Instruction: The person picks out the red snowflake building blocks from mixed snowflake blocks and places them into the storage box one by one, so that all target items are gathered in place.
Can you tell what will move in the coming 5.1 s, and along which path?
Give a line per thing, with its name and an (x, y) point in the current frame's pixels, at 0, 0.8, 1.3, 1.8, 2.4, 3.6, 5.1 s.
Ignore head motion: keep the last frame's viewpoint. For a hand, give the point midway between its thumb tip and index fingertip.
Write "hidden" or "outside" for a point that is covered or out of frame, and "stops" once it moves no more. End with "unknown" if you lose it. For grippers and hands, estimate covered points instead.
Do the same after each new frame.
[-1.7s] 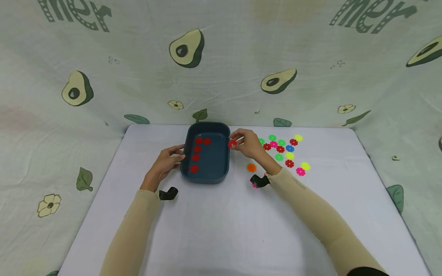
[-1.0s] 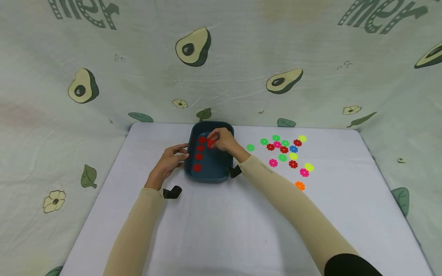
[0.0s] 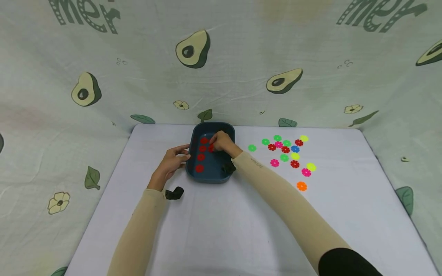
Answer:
red snowflake block: (295, 164) (295, 164) (295, 164) (295, 164) (297, 163) (259, 157) (211, 156)
right hand: (213, 147) (234, 143) (272, 149) (297, 158) (299, 163) (262, 155) (211, 156)

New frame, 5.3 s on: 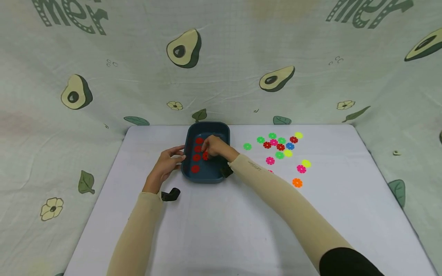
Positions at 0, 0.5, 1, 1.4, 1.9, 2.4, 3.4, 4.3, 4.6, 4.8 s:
red snowflake block: (280, 147) (280, 147) (280, 147) (280, 147) (280, 147) (280, 146) (281, 147) (229, 154) (216, 157) (209, 159)
right hand: (207, 156) (207, 154) (223, 144) (257, 141) (282, 144) (282, 144) (284, 144) (230, 152) (216, 155) (210, 158)

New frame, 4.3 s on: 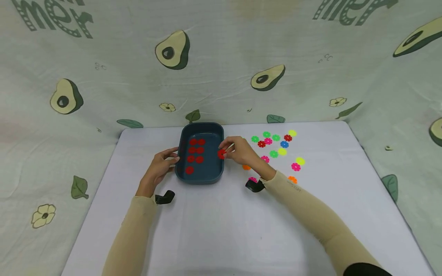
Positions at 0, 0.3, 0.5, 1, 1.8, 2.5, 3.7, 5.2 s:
red snowflake block: (222, 154) (209, 157) (203, 160) (199, 165) (199, 169) stops
right hand: (223, 152) (210, 156) (203, 159) (199, 164) (199, 165) (227, 145) (293, 137) (291, 137)

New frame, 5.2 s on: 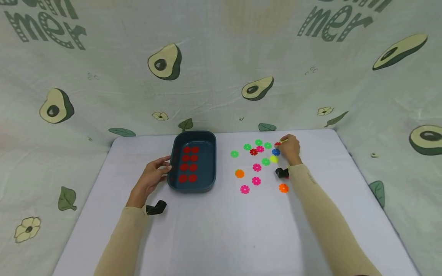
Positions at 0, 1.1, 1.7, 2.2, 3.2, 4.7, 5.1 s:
red snowflake block: (278, 144) (279, 145) (253, 142) (218, 143) (201, 147) (204, 150) (204, 150)
right hand: (282, 144) (283, 144) (257, 140) (221, 139) (201, 144) (211, 137) (238, 140)

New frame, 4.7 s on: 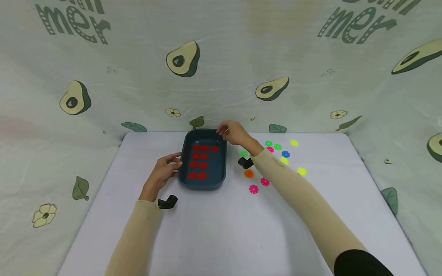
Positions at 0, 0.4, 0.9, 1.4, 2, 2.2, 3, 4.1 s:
red snowflake block: (264, 152) (264, 152) (264, 152) (264, 152) (254, 155) (254, 155) (251, 154) (213, 147)
right hand: (223, 135) (249, 139) (268, 150) (267, 154) (265, 152) (261, 152) (253, 152) (212, 144)

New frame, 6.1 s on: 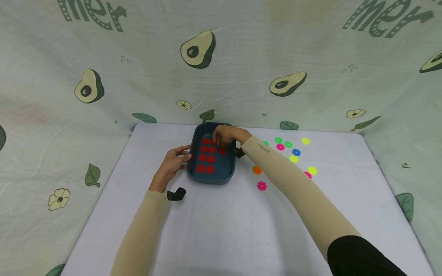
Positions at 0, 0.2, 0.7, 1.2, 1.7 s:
right hand: (221, 145) (222, 142) (233, 138) (247, 145) (266, 151)

